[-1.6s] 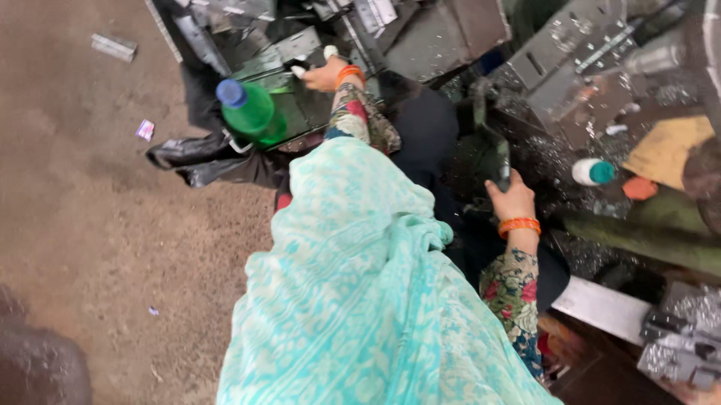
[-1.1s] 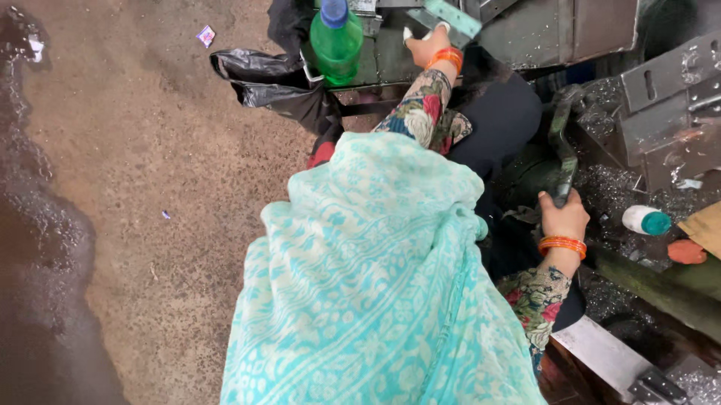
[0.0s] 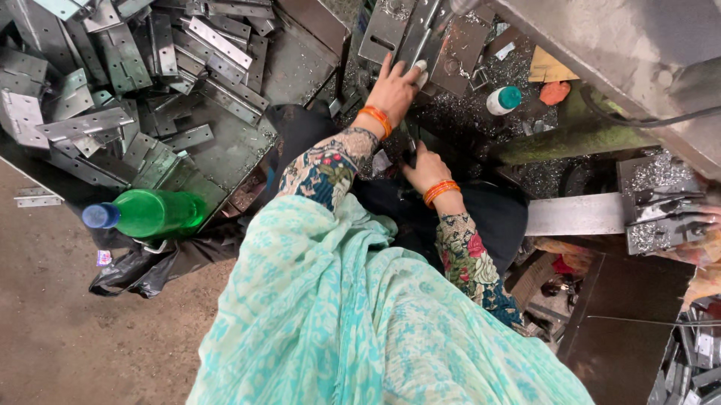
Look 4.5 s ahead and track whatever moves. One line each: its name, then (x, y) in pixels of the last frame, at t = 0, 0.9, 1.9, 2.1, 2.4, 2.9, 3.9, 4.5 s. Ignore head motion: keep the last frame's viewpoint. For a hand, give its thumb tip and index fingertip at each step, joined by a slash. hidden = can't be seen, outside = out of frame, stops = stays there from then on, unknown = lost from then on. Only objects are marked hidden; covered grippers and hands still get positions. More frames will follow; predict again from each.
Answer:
dark metal machine lever: (409, 144) (413, 140) (407, 156) (410, 151) (403, 157) (412, 145) (423, 163) (423, 163)
steel hinge: (422, 47) (426, 32) (436, 19) (432, 15) (437, 5) (431, 13) (434, 73) (424, 59)
left hand: (408, 97)/(419, 81) (415, 73)/(412, 65) (419, 53)/(424, 43) (419, 43)/(424, 29) (421, 33)/(425, 26) (422, 42)/(422, 34) (405, 65)/(407, 54) (409, 103)/(405, 78)
right hand: (401, 165)/(421, 143) (409, 167)/(426, 146) (395, 178)/(413, 158) (405, 168)/(420, 147) (398, 174)/(415, 151) (405, 167)/(421, 148) (459, 94)/(469, 86) (418, 111)/(422, 85)

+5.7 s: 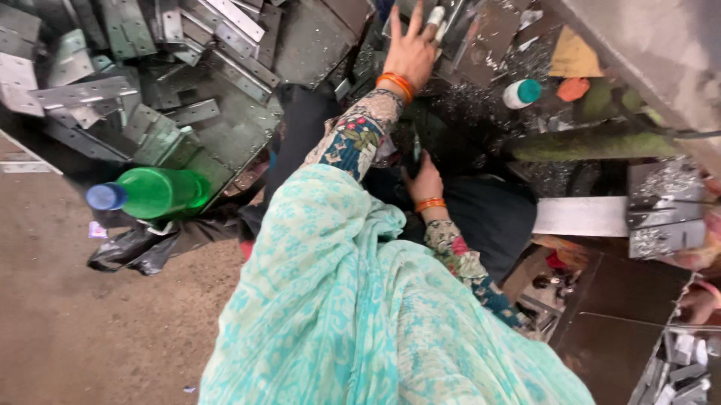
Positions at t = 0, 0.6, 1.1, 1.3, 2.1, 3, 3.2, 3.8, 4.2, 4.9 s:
dark metal machine lever: (415, 149) (413, 146) (421, 134) (420, 145) (412, 122) (425, 125) (428, 126) (416, 151) (426, 129) (423, 138)
steel hinge: (448, 20) (455, 3) outside outside outside hidden hidden hidden hidden hidden
steel hinge: (242, 77) (242, 77) (242, 77) (242, 77) (217, 65) (444, 34) (448, 32) (452, 30) (445, 25) (454, 15)
left hand: (430, 49)/(432, 31) (436, 31)/(441, 20) (439, 23)/(439, 14) (441, 20)/(442, 11) (248, 66)/(221, 66) (426, 41)/(426, 7) (428, 74)/(424, 49) (421, 63)/(428, 44) (421, 64)/(425, 47) (428, 48)/(430, 39)
right hand: (398, 168)/(419, 148) (401, 163)/(421, 143) (410, 156)/(428, 133) (401, 164)/(421, 144) (412, 147)/(427, 126) (417, 150)/(433, 130) (417, 152)/(434, 132) (404, 171)/(426, 148) (415, 153)/(432, 127) (411, 160)/(432, 135)

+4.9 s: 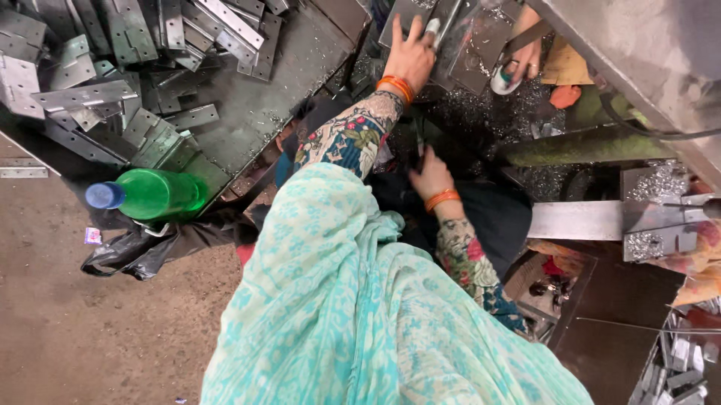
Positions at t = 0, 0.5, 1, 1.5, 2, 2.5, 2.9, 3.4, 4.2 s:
dark metal machine lever: (419, 144) (417, 144) (408, 153) (424, 131) (411, 148) (419, 129) (419, 127) (430, 156) (422, 146)
steel hinge: (447, 25) (451, 12) (451, 12) (450, 2) outside (432, 43) (434, 54) (481, 56) (443, 46)
left hand: (423, 56)/(425, 49) (433, 41)/(436, 32) (433, 45)/(435, 37) (436, 37)/(436, 28) (436, 29)/(437, 20) (412, 87)/(408, 74) (421, 82)/(422, 66) (428, 53)/(424, 33) (413, 77)/(419, 63)
right hand: (408, 165)/(428, 141) (405, 166)/(425, 144) (399, 170)/(419, 148) (416, 156)/(432, 136) (402, 166)/(422, 144) (412, 153)/(426, 134) (418, 146)/(433, 129) (493, 80)/(507, 73) (412, 171)/(434, 140)

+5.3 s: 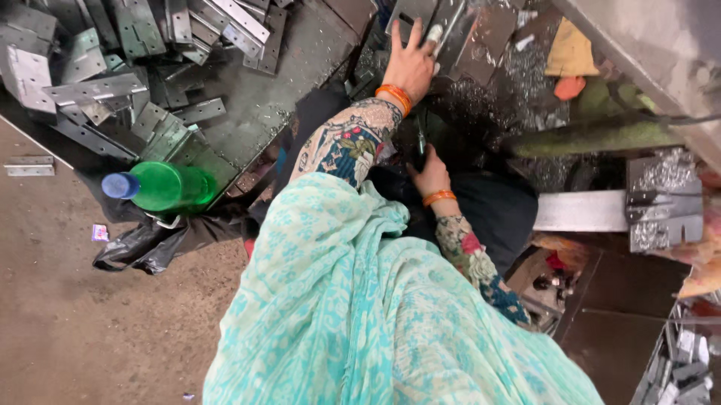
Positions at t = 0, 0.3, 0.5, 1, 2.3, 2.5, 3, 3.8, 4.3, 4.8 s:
dark metal machine lever: (420, 144) (429, 141) (413, 157) (423, 141) (418, 127) (417, 128) (427, 131) (420, 128) (429, 135) (425, 138)
steel hinge: (447, 32) (449, 23) (453, 25) (461, 0) outside outside outside outside hidden hidden
shiny steel hinge: (240, 18) (240, 18) (240, 18) (240, 18) (240, 18) (240, 18) (229, 30) (262, 41) (444, 57) (444, 47)
left hand: (429, 70)/(430, 54) (432, 61)/(430, 53) (433, 60)/(433, 49) (440, 42)/(441, 35) (355, 24)/(348, 11) (281, 61)/(263, 49) (260, 69)/(234, 70) (280, 76)/(274, 41) (433, 110)/(447, 101) (417, 78)/(417, 72)

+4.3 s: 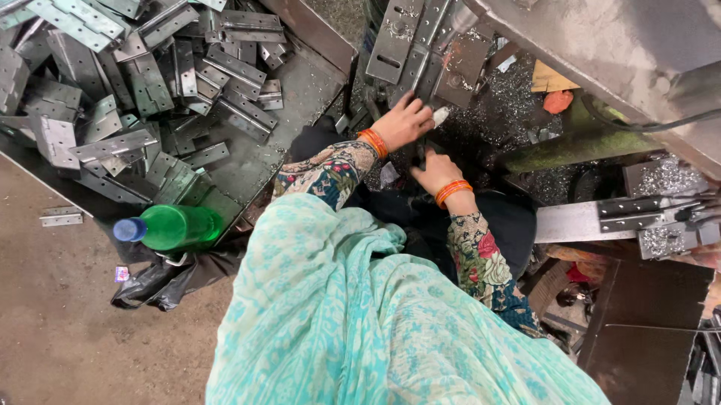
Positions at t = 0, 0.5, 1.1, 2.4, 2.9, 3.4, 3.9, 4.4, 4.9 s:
dark metal machine lever: (421, 149) (418, 152) (417, 152) (419, 145) (413, 160) (410, 171) (415, 158) (413, 157) (412, 146)
shiny steel hinge: (421, 77) (424, 69) (426, 57) (427, 45) (427, 42) (439, 39) (436, 30) (437, 25) (414, 69)
left hand: (422, 125)/(434, 115) (406, 99)/(406, 94) (410, 90)/(410, 81) (411, 80)/(411, 72) (410, 74)/(414, 67) (420, 69)/(422, 63) (422, 63)/(424, 50) (419, 62)/(421, 46) (399, 109)/(399, 94)
right hand: (413, 169)/(427, 151) (409, 176)/(426, 154) (409, 177)/(426, 156) (412, 168)/(425, 144) (406, 178)/(423, 154) (399, 187)/(416, 168) (407, 177)/(424, 156) (404, 177)/(421, 158) (406, 166)/(420, 152)

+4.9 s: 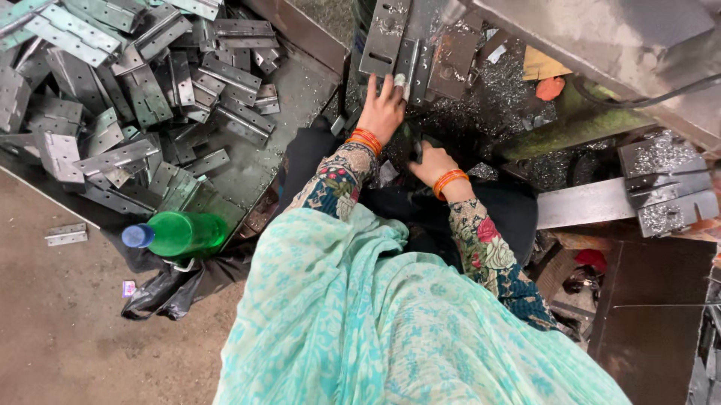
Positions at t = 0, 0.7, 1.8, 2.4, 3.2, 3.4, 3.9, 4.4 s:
dark metal machine lever: (415, 144) (428, 161) (406, 167) (414, 159) (415, 153) (419, 144) (420, 142) (415, 162)
shiny steel hinge: (411, 68) (436, 86) (416, 61) (425, 48) (420, 50) (424, 50) (423, 43) (426, 42)
left hand: (399, 108)/(397, 93) (406, 77)/(404, 67) (404, 96)/(404, 77) (415, 82)/(410, 77) stops
right hand: (410, 164)/(422, 149) (454, 102)/(463, 90) (400, 187)/(417, 166) (407, 181)/(424, 156) (411, 173)/(426, 151) (416, 168)/(428, 149) (416, 166)/(429, 142) (405, 184)/(421, 163)

